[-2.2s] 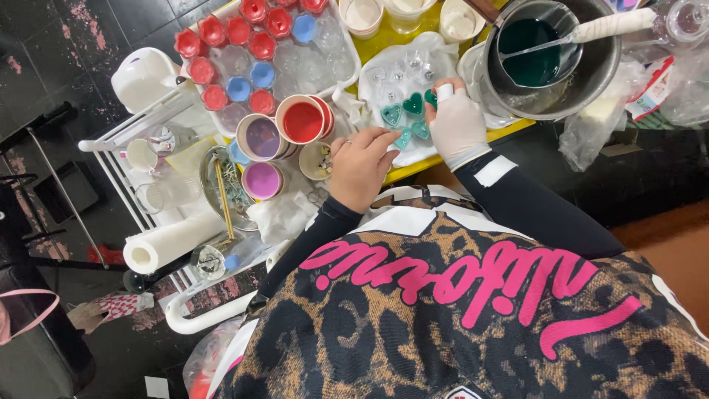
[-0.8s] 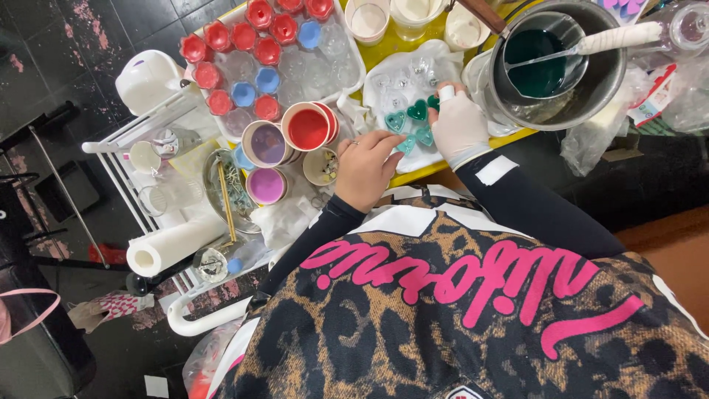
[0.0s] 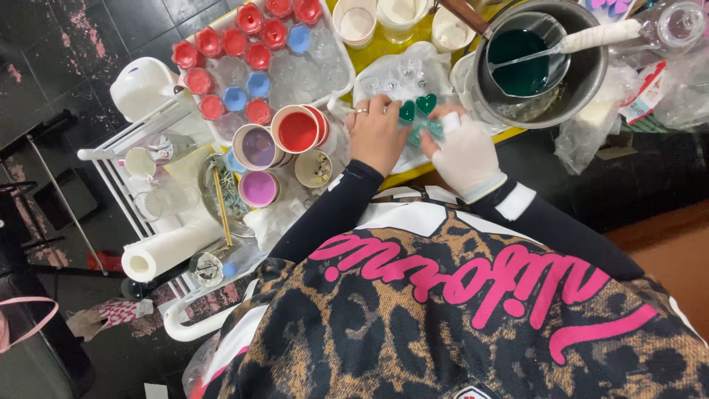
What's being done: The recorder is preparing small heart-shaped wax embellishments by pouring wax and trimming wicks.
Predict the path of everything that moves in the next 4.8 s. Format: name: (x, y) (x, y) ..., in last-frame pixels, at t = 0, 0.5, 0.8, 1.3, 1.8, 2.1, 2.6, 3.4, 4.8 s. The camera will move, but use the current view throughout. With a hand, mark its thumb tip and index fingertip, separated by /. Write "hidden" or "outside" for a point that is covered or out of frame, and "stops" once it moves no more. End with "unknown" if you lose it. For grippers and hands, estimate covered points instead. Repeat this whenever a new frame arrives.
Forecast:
paper cup of small pastel pieces: (314, 168) (314, 168) (314, 168) (337, 169) (343, 182) (420, 161) (476, 154) (474, 165) (451, 136)
left hand: (407, 131)/(400, 104) (415, 132)/(411, 112) (414, 134)/(409, 108) (360, 188)/(350, 175) (359, 195)/(355, 194) (423, 189)/(420, 184) (490, 174)/(453, 127) (483, 183)/(467, 135) (459, 168)/(429, 112)
right hand: (422, 134)/(435, 117) (442, 171)/(451, 153) (450, 170)/(456, 154) (450, 166)/(451, 153) (460, 149)/(463, 140) (463, 184)/(445, 112) (481, 181)/(488, 120) (465, 147)/(459, 128) (475, 136)/(475, 124)

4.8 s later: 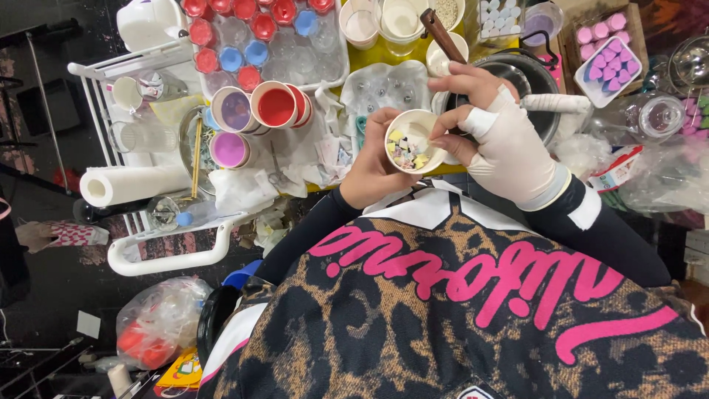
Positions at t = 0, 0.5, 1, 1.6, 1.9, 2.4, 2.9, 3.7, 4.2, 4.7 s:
paper cup of small pastel pieces: (415, 142) (429, 120) (436, 121) (444, 141) (448, 146) stops
left hand: (415, 178)/(402, 114) (394, 114)/(429, 100) (400, 109)/(437, 103) (411, 123)/(449, 100) (414, 125)/(456, 104) (418, 125)/(459, 106) (416, 123)/(455, 107) (418, 123)/(460, 115) (418, 123)/(462, 123) (418, 126)/(459, 124)
right hand: (437, 147)/(439, 135) (442, 128)/(446, 116) (426, 161)/(418, 143) (460, 149)/(457, 129) (454, 158)/(459, 133) (442, 161)/(433, 125) (447, 150)/(448, 128) (481, 132)/(481, 122) (472, 119)/(466, 110) (465, 149)/(474, 127)

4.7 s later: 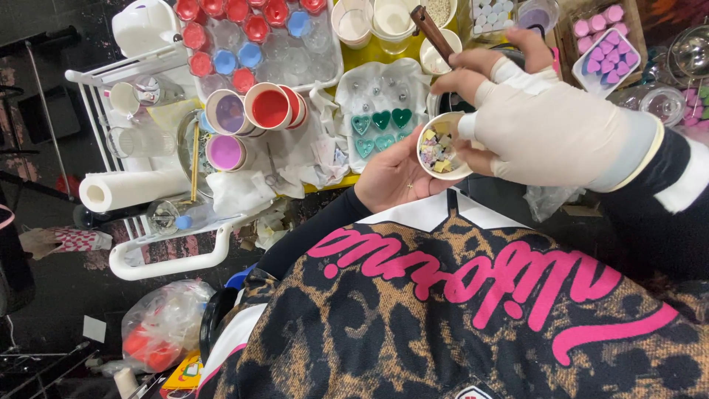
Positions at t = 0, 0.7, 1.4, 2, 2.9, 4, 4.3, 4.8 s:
paper cup of small pastel pieces: (448, 146) (451, 120) (434, 141) (437, 153) (441, 157) stops
tiny star-shaped embellishments: (411, 186) (404, 185) (396, 183) (396, 188) (401, 191) stops
left hand: (415, 128)/(456, 125) (411, 125)/(449, 119) (404, 126)/(435, 96) (403, 133)/(436, 108) (409, 134)/(445, 112) (412, 138)/(445, 115) stops
right hand: (461, 151)/(470, 128) (409, 168)/(394, 157) (464, 160)/(458, 146) (456, 171)/(460, 143) (455, 162)/(441, 147) (435, 172)/(440, 154) (437, 171)/(440, 155) (446, 171)/(443, 151)

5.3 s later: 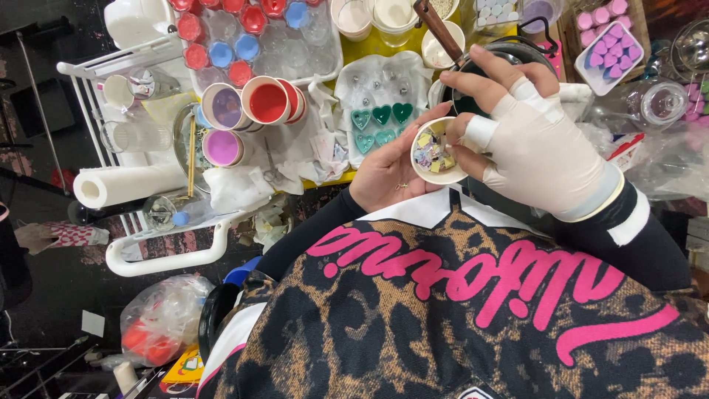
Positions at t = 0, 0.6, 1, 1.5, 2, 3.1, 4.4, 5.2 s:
paper cup of small pastel pieces: (441, 151) (422, 149) (413, 146) (415, 137) (411, 136) (294, 160) (288, 149) (288, 149)
small metal scissors: (269, 166) (269, 166) (269, 166) (269, 166) (269, 166) hidden hidden (256, 181)
tiny star-shaped embellishments: (401, 185) (388, 188) (378, 188) (381, 187) (377, 187) hidden hidden hidden
left hand: (410, 128)/(447, 107) (387, 130)/(421, 107) (373, 132)/(404, 105) (372, 133)/(405, 112) (370, 130)/(396, 113) (216, 201)/(226, 201) (257, 172)/(251, 176) (262, 183)/(263, 192)
right hand: (458, 151)/(459, 136) (426, 161)/(433, 152) (416, 169)/(416, 160) (409, 180)/(388, 152) (401, 187)/(394, 184) (285, 192)/(253, 149) (280, 188)/(252, 171) (330, 183)/(322, 178)

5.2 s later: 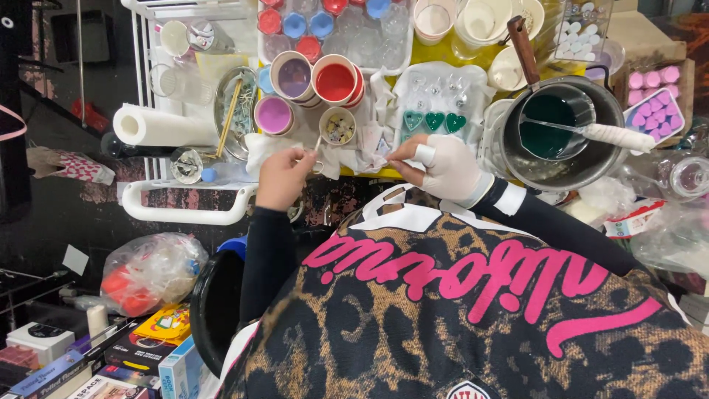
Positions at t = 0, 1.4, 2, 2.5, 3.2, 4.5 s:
small metal scissors: (314, 151) (528, 164) (483, 189) (509, 166) (518, 150) hidden
tiny star-shaped embellishments: hidden (412, 170) (435, 183) (432, 183) (416, 181) (393, 173)
left hand: (315, 155)/(312, 165) (412, 106)/(462, 110) (437, 109)/(497, 130) (442, 110)/(499, 120) (435, 131)/(473, 124) (407, 133)/(439, 130)
right hand: (396, 168)/(392, 161) (477, 181)/(496, 147) (461, 190)/(456, 173) (475, 170)/(468, 164) (477, 149)/(481, 141) (465, 145)/(470, 133)

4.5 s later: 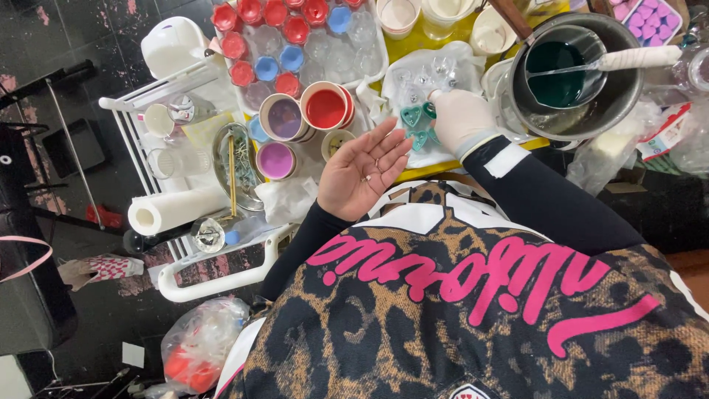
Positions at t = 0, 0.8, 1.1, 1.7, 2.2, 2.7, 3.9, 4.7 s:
dark green wax heart in clear mold: (430, 110) (430, 108) (431, 107) (455, 123) (495, 170) hidden hidden hidden
small metal scissors: hidden hidden hidden hidden (448, 125) (453, 128) (506, 127) (428, 177)
tiny star-shaped embellishments: (366, 178) (360, 176) (360, 176) (372, 165) (406, 169) (399, 176) (371, 172) (371, 181)
left hand: (364, 137)/(394, 122) (358, 135)/(388, 120) (359, 134)/(389, 120) (372, 128)/(398, 113) (409, 123)/(447, 118) (398, 124)/(444, 119) (342, 99)/(421, 98) (330, 104)/(419, 93)
right hand: (434, 121)/(435, 107) (429, 121)/(443, 112) (430, 120)/(444, 113) (439, 135)/(464, 116) (441, 149)/(459, 129) (427, 158)/(448, 113) (545, 144)/(541, 122) (426, 212)/(430, 173)

